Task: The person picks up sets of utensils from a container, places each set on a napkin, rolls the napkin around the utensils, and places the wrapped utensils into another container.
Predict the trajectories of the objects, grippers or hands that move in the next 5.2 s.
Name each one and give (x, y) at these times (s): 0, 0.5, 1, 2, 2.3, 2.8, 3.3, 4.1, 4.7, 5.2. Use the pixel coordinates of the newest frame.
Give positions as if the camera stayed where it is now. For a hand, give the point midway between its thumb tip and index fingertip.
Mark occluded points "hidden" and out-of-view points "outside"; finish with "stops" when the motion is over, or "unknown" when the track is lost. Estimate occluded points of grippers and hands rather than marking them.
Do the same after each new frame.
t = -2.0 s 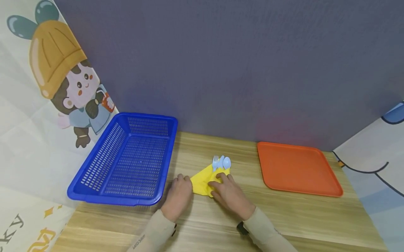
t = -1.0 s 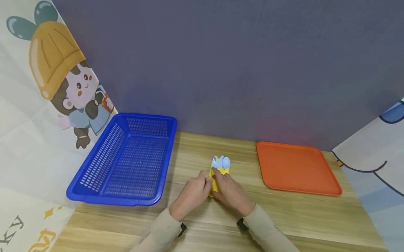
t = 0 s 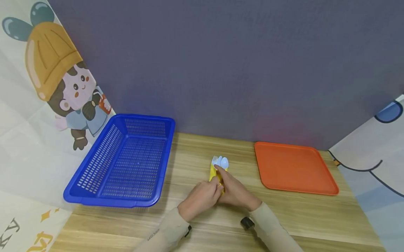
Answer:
left hand: (221, 189) (219, 196) (218, 196) (216, 190) (214, 183) (221, 189) (221, 186) (220, 188) (220, 182) (222, 181)
right hand: (215, 183) (220, 183) (227, 192) (228, 195) (228, 195) (228, 195) (228, 195) (235, 197) (231, 186) (230, 186)

